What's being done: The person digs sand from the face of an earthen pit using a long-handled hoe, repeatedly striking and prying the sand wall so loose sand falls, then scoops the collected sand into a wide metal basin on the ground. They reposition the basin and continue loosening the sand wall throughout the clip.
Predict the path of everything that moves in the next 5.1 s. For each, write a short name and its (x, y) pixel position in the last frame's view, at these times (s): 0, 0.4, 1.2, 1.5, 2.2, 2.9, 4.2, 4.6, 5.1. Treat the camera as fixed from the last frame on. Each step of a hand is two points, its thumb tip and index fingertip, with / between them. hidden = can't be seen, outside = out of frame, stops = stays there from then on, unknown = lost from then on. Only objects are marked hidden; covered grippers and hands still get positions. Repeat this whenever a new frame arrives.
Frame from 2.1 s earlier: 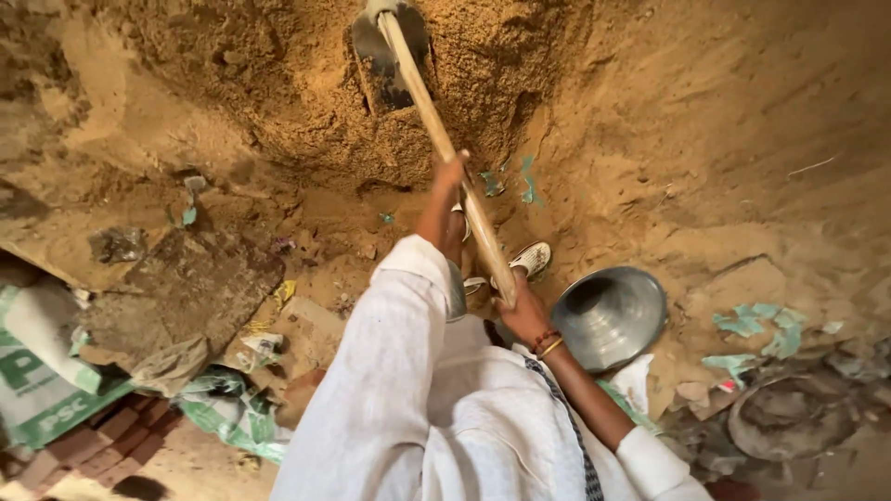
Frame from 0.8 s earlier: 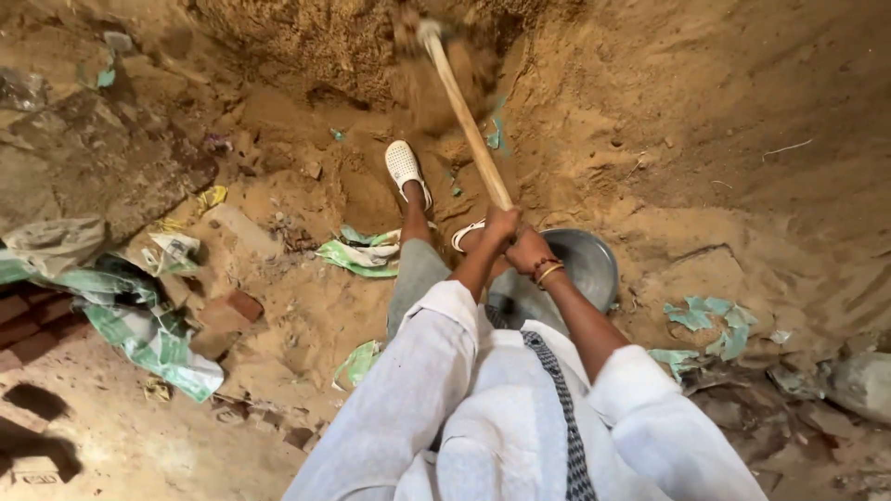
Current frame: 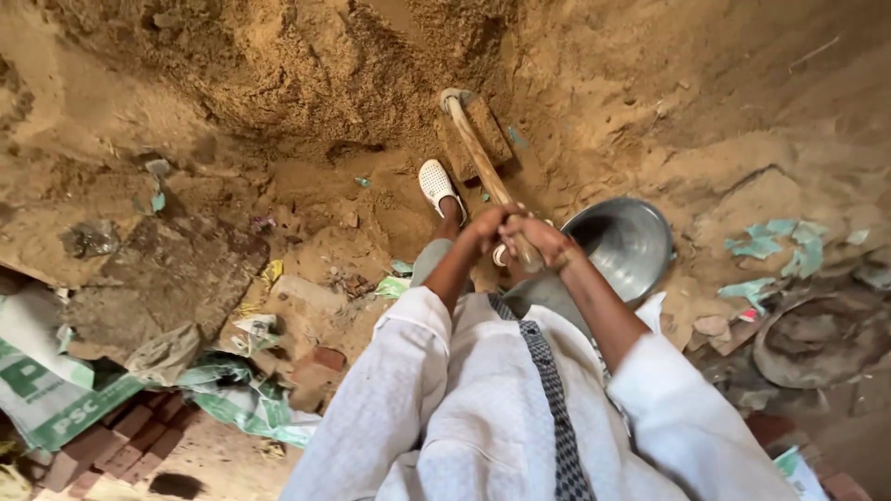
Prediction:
long wooden-handled hoe: (477, 156) (533, 196) (556, 206) (512, 129) (429, 6) (439, 25) (474, 76) (356, 42) (374, 59)
left hand: (518, 208)/(526, 221) (555, 209)/(555, 217) (562, 174)/(553, 188) (490, 11)/outside (497, 126)/(492, 139) (488, 59)/(489, 72) outside (421, 86)/(417, 96) (458, 117)/(459, 131)
right hand: (500, 229)/(503, 235) (587, 339)/(581, 326) (634, 392)/(641, 380) (583, 272)/(605, 247) (482, 180)/(490, 158) (492, 153)/(501, 157) (547, 215)/(561, 182) (436, 165)/(432, 149) (456, 175)/(454, 171)

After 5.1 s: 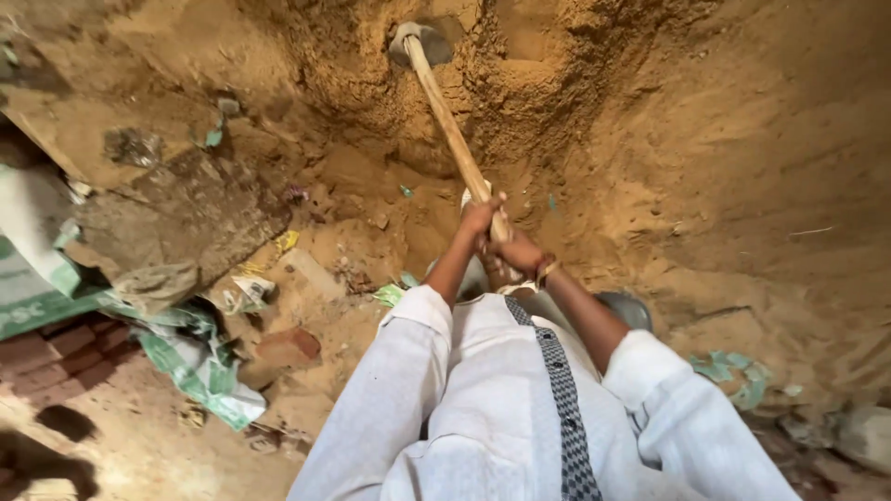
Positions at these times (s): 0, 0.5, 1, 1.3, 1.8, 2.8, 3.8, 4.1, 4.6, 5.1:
long wooden-handled hoe: (448, 125) (527, 200) (612, 374) (590, 242) (622, 106) (532, 117) (583, 336) (575, 212) (448, 165) (376, 178)
left hand: (503, 194)/(499, 206) (535, 176)/(529, 186) (615, 347)/(612, 352) (587, 206)/(583, 214) (603, 36)/(594, 48) (561, 170)/(559, 180) (593, 305)/(592, 308) (566, 172)/(570, 177) (421, 123)/(422, 130) (369, 146)/(366, 151)
right hand: (487, 246)/(486, 242) (579, 382)/(583, 357) outside (631, 428)/(641, 413) (606, 161)/(632, 142) (541, 209)/(538, 214) outside (618, 422)/(632, 407) (592, 294)/(592, 275) (524, 269)/(537, 243)

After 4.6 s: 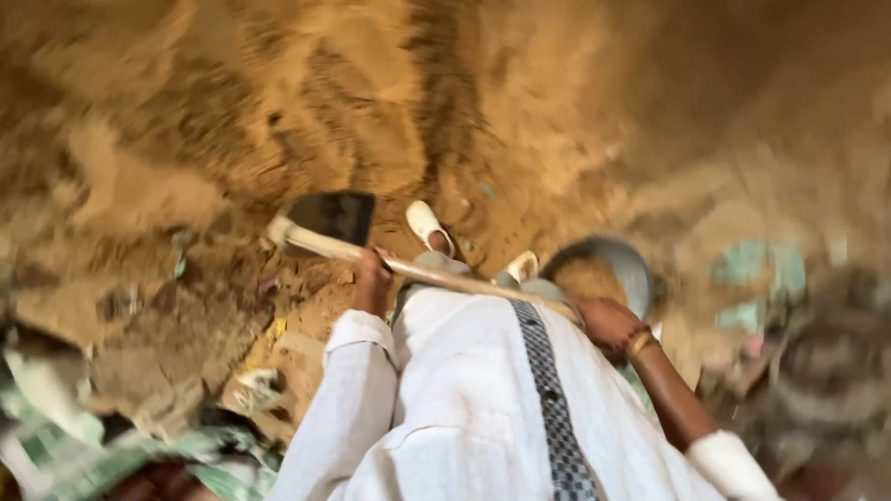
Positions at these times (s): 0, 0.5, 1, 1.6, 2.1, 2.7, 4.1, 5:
long wooden-handled hoe: (401, 267) (349, 305) (196, 50) outside (275, 10) (290, 72) (331, 77) (343, 70)
left hand: (371, 243)/(374, 248) (340, 280)/(338, 286) (204, 26)/(211, 43) outside (376, 71)/(380, 84) (377, 135)/(382, 139) (333, 174)/(309, 179) (277, 178)/(257, 179)
right hand: (566, 320)/(559, 302) (494, 325)/(496, 297) (470, 189)/(478, 160) (311, 30)/(301, 13) (385, 129)/(381, 129) (374, 191)/(388, 187) (488, 43)/(489, 49) (370, 30)/(371, 36)

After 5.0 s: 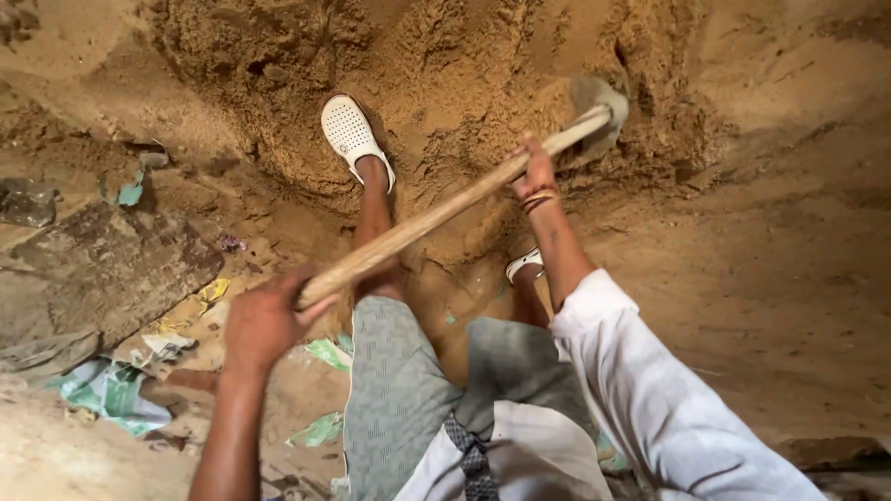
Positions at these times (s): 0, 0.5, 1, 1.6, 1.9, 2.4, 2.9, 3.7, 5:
long wooden-handled hoe: (480, 189) (682, 242) (717, 188) (782, 213) (776, 144) (639, 198) (791, 100) (584, 183) (626, 135)
left hand: (338, 298)/(314, 266) (441, 296)/(441, 268) (554, 324)/(543, 309) (517, 320)/(498, 303) (625, 239)/(605, 214) (508, 342)/(502, 333) (605, 243)/(581, 219) (519, 353)/(503, 350) (524, 319)/(509, 304)
right hand: (528, 133)/(524, 136) (734, 203)/(729, 216) (700, 175)/(706, 176) (736, 212)/(712, 219) (853, 78)/(838, 86) (594, 226)/(592, 227) (793, 66)/(773, 79) (533, 258)/(537, 260) (547, 221)/(549, 222)

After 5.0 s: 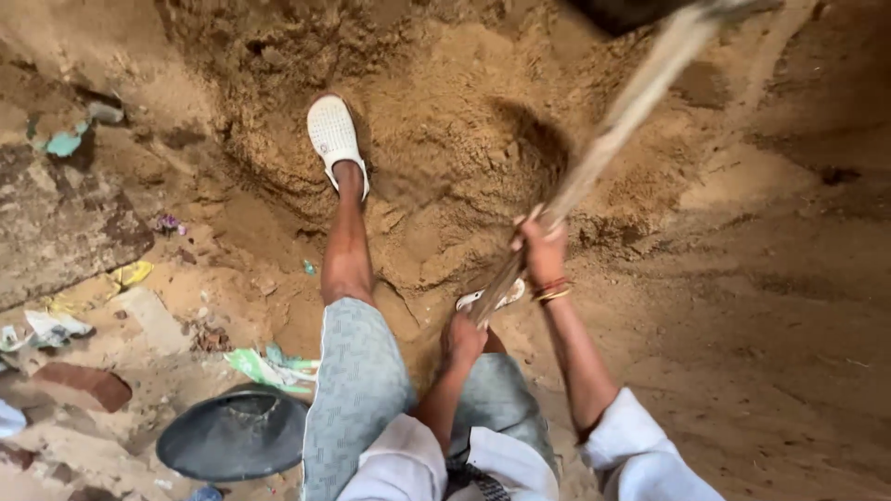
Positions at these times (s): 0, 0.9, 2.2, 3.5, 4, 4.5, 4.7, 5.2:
long wooden-handled hoe: (599, 153) (540, 168) (525, 314) (511, 324) (526, 267) (464, 316) (505, 332) (685, 309)
left hand: (487, 323)/(473, 307) (473, 365)/(462, 360) (530, 417)/(524, 414) (503, 366)/(498, 356) (555, 342)/(549, 330) (496, 311)/(502, 320) (525, 323)/(529, 333) (687, 308)/(676, 315)
right hand: (522, 219)/(523, 221) (493, 240)/(498, 239) (507, 356)/(511, 362) (581, 447)/(578, 437) outside/(554, 485) outside outside outside/(770, 482)

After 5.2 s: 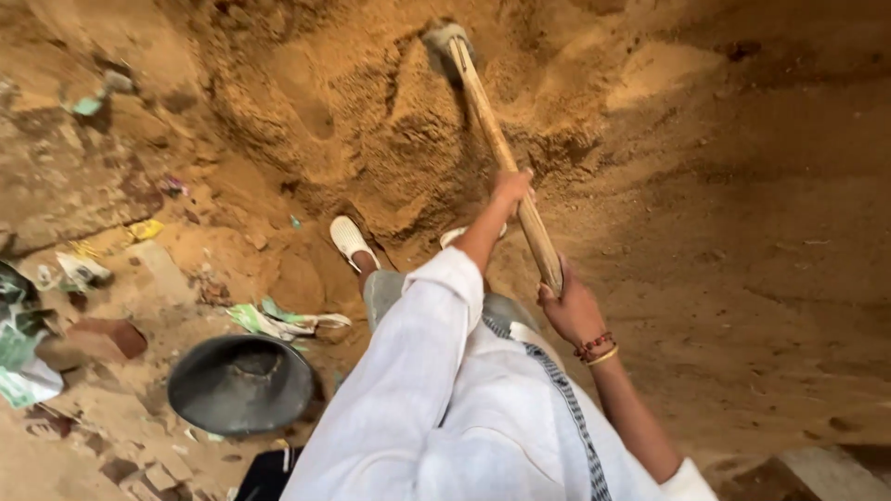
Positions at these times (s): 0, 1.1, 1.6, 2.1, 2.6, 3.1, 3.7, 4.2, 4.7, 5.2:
long wooden-handled hoe: (498, 146) (332, 89) (287, 92) (267, 82) (286, 104) (298, 103) (294, 95) (284, 106) (358, 115) (391, 189)
left hand: (533, 171)/(529, 180) (411, 106)/(412, 115) (411, 152)/(408, 159) (380, 151)/(374, 157) (380, 152)/(383, 165) (379, 148)/(381, 163) (390, 159)/(391, 171) (383, 190)/(385, 202) (412, 165)/(411, 172) (415, 274)/(395, 266)
right hand: (541, 288)/(559, 252) (481, 296)/(488, 240) (310, 229)/(321, 195) (283, 216)/(297, 180) (324, 216)/(336, 184) (333, 220)/(349, 190) (334, 219)/(342, 197) (303, 246)/(312, 227) (368, 232)/(377, 218) (394, 342)/(419, 334)

